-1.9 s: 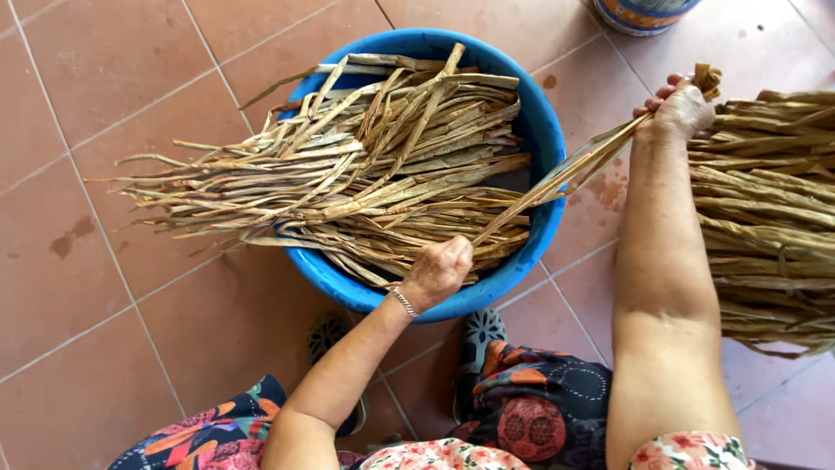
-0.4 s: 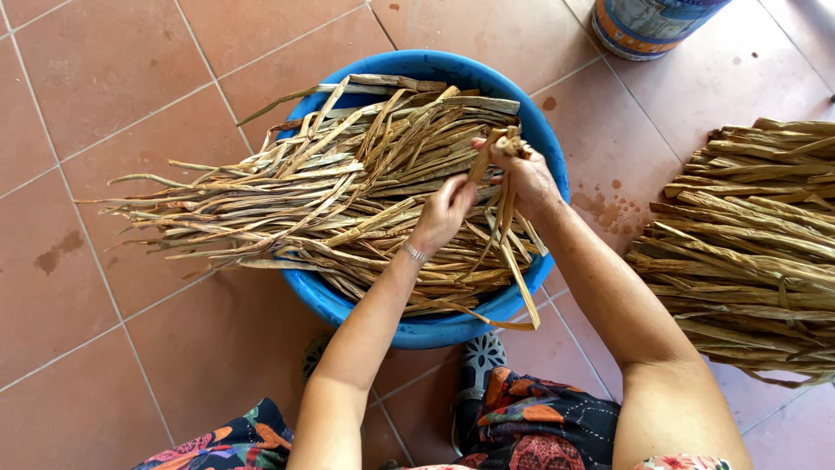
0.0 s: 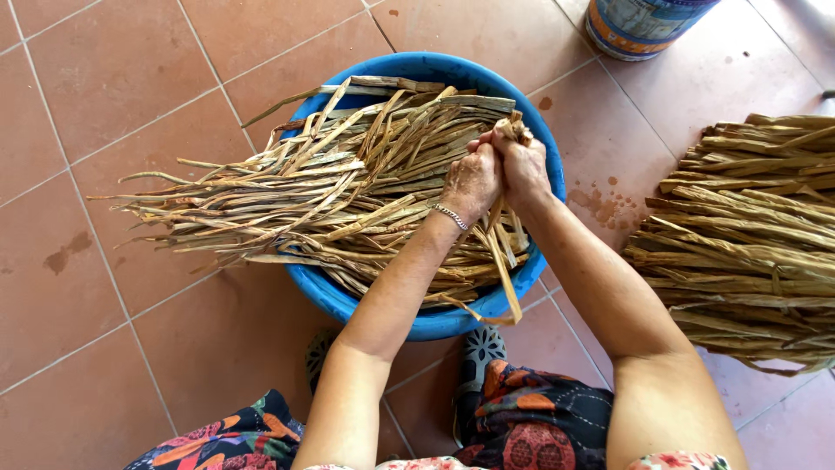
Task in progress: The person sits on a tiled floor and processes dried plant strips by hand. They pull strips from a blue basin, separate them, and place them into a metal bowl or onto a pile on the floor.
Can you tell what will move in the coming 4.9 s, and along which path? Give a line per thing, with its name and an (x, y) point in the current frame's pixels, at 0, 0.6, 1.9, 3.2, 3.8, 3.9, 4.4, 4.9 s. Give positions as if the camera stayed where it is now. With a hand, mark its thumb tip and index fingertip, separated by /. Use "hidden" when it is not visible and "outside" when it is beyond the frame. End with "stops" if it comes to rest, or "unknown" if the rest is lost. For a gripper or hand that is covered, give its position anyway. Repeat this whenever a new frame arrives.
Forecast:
bundle of dried plant strips: (502, 196) (543, 163) (622, 213) (539, 206) (505, 203) (501, 203) (528, 158) (596, 183)
left hand: (493, 153)/(489, 158) (519, 191)/(514, 199) (420, 284)/(413, 285) (415, 174)/(416, 177) (485, 150)/(492, 146) (491, 143)/(489, 154) (505, 180)/(496, 183) (472, 266)/(465, 266)
right hand: (497, 126)/(487, 134) (574, 99)/(565, 107) (788, 136)/(771, 138) (512, 141)/(508, 146) (488, 135)/(479, 133) (497, 120)/(493, 122) (564, 83)/(556, 86) (687, 109)/(684, 105)

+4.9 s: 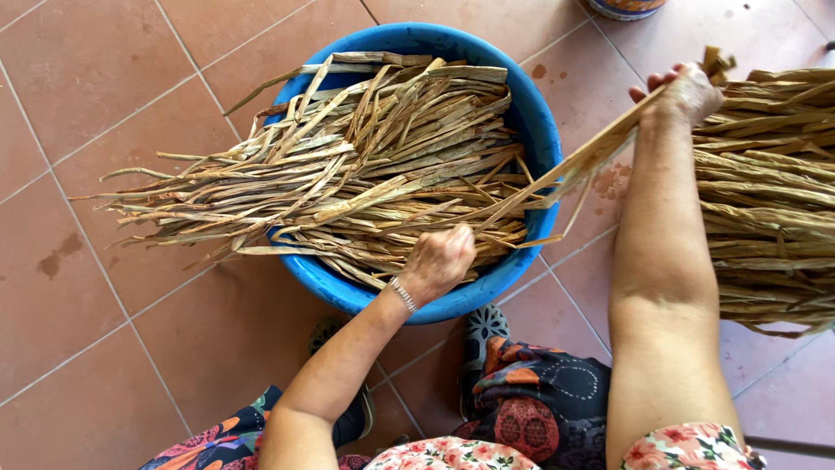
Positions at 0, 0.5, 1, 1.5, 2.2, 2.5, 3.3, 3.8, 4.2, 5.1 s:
bundle of dried plant strips: (594, 154) (601, 163) (633, 182) (558, 189) (501, 181) (497, 180) (556, 142) (589, 152) (588, 159) (523, 167)
left hand: (470, 245)/(463, 246) (379, 237)/(388, 237) (403, 190)/(411, 189) (418, 164)/(418, 162) (492, 124)/(475, 98) (484, 117)/(489, 112) (528, 168)/(520, 171) (542, 192)/(534, 196) (509, 221)/(501, 229) (465, 174)/(465, 193)
right hand: (686, 72)/(684, 68) (730, 73)/(715, 78) (747, 49)/(731, 81) (547, 104)/(544, 107) (490, 99)/(482, 88) (492, 96)/(479, 94) (599, 61)/(594, 63) (660, 66)/(656, 65) (677, 69)/(675, 66) (477, 175)/(460, 137)

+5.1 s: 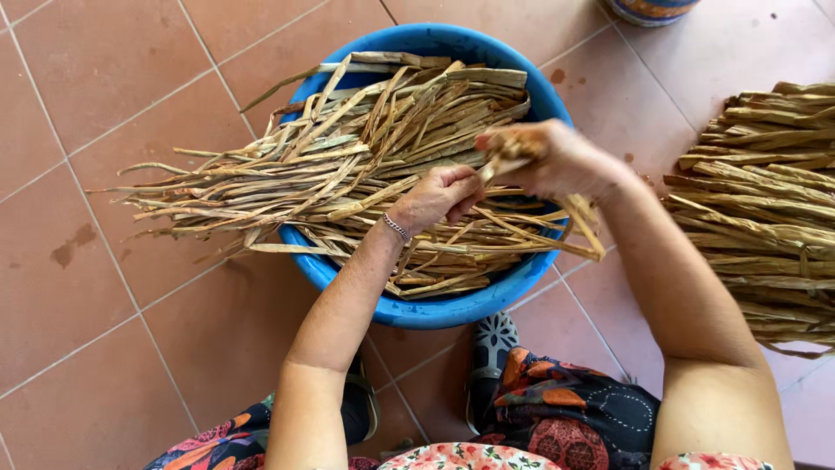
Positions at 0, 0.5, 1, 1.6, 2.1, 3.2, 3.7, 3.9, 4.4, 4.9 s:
bundle of dried plant strips: (541, 176) (520, 166) (579, 117) (596, 137) (615, 158) hidden (512, 83) (481, 73) (504, 180) (430, 205)
left hand: (481, 180)/(480, 199) (486, 165)/(490, 187) (501, 167)/(505, 182) (481, 224)/(480, 242) (450, 267)/(445, 287) (409, 241)/(374, 150) (522, 169)/(519, 117) (447, 132)/(448, 122) (445, 235)/(431, 165) (432, 231)/(425, 191)
right hand: (495, 182)/(481, 144) (484, 160)/(488, 149) (505, 108)/(525, 110) (606, 79)/(619, 92) (670, 84)/(683, 94) unknown

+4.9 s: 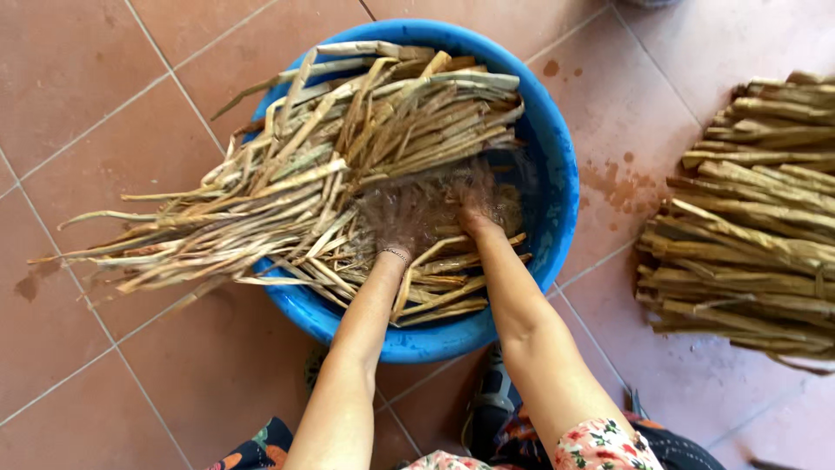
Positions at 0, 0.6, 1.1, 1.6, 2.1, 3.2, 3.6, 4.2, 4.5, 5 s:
bundle of dried plant strips: (437, 209) (516, 162) (468, 166) (426, 251) (434, 243) (464, 202) (466, 203) (419, 192) (418, 179) (525, 159)
metal bowl: hidden hidden hidden hidden outside (128, 349) (174, 300) (148, 336) stops
left hand: (441, 237)/(432, 195) (543, 209)/(518, 125) (465, 205)/(449, 201) (453, 229)/(453, 221) (450, 233)/(450, 221) (457, 220)/(452, 211) (426, 214)/(426, 211) (425, 201)/(428, 204) (435, 198)/(438, 198) (485, 229)/(472, 216)
right hand: (456, 192)/(467, 164) (536, 103)/(536, 104) (533, 110)/(554, 102) outside outside (230, 301)/(238, 298) (256, 289)/(267, 284) (258, 274)/(253, 263) (426, 181)/(466, 175) (642, 21)/(626, 37)

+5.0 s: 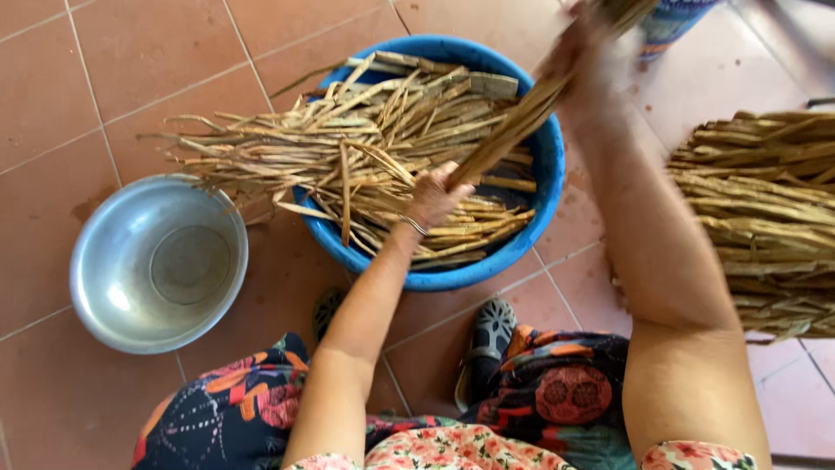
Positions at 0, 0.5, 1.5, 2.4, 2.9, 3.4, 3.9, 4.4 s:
bundle of dried plant strips: (509, 131) (495, 83) (417, 183) (459, 118) (365, 147) (149, 247) (154, 256) (154, 256)
metal bowl: (159, 264) (159, 264) (159, 264) (159, 264) (159, 264) (159, 264) (186, 248) (170, 249)
left hand: (472, 186)/(463, 176) (392, 102)/(375, 95) (377, 196)/(377, 186) (372, 149)/(380, 143) (195, 153)/(193, 149) unknown
right hand: (585, 4)/(576, 17) (628, 27)/(630, 31) (491, 159)/(497, 157) (531, 107)/(537, 99) (420, 140)/(411, 131) (214, 224)/(208, 214) (263, 243)/(276, 249) (267, 182)/(260, 156)

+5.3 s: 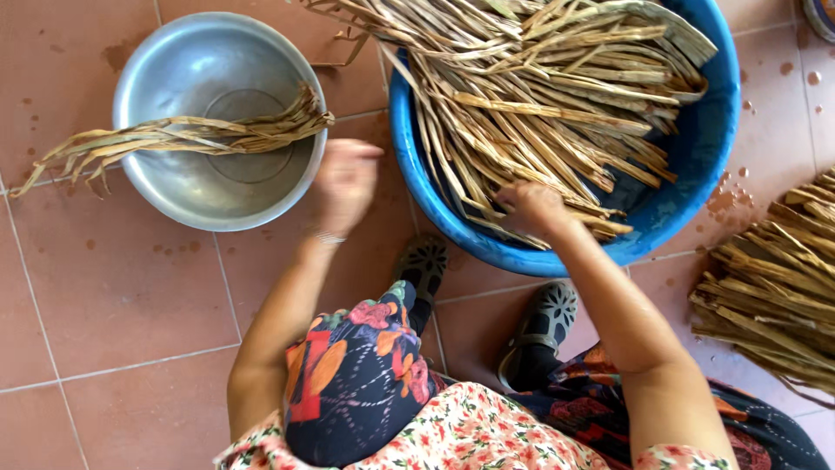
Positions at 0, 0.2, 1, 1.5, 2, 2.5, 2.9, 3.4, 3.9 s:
single dried plant strip: hidden hidden (540, 153) (591, 169) (617, 129) (669, 69) (694, 84) (679, 148) (724, 174)
left hand: (362, 164)/(365, 163) (459, 187)/(471, 180) (512, 122)/(507, 118) (527, 185)/(531, 176) (620, 138)/(611, 132) (691, 68)/(672, 86) (706, 99)/(682, 111) (663, 162)/(644, 178) (655, 199)/(637, 206)
right hand: (499, 221)/(500, 203) (501, 223)/(500, 212) (605, 151)/(597, 168) (695, 121)/(675, 114) (638, 100)/(610, 104) (693, 31)/(665, 49) (733, 32)/(708, 48) (782, 76)/(771, 83) outside

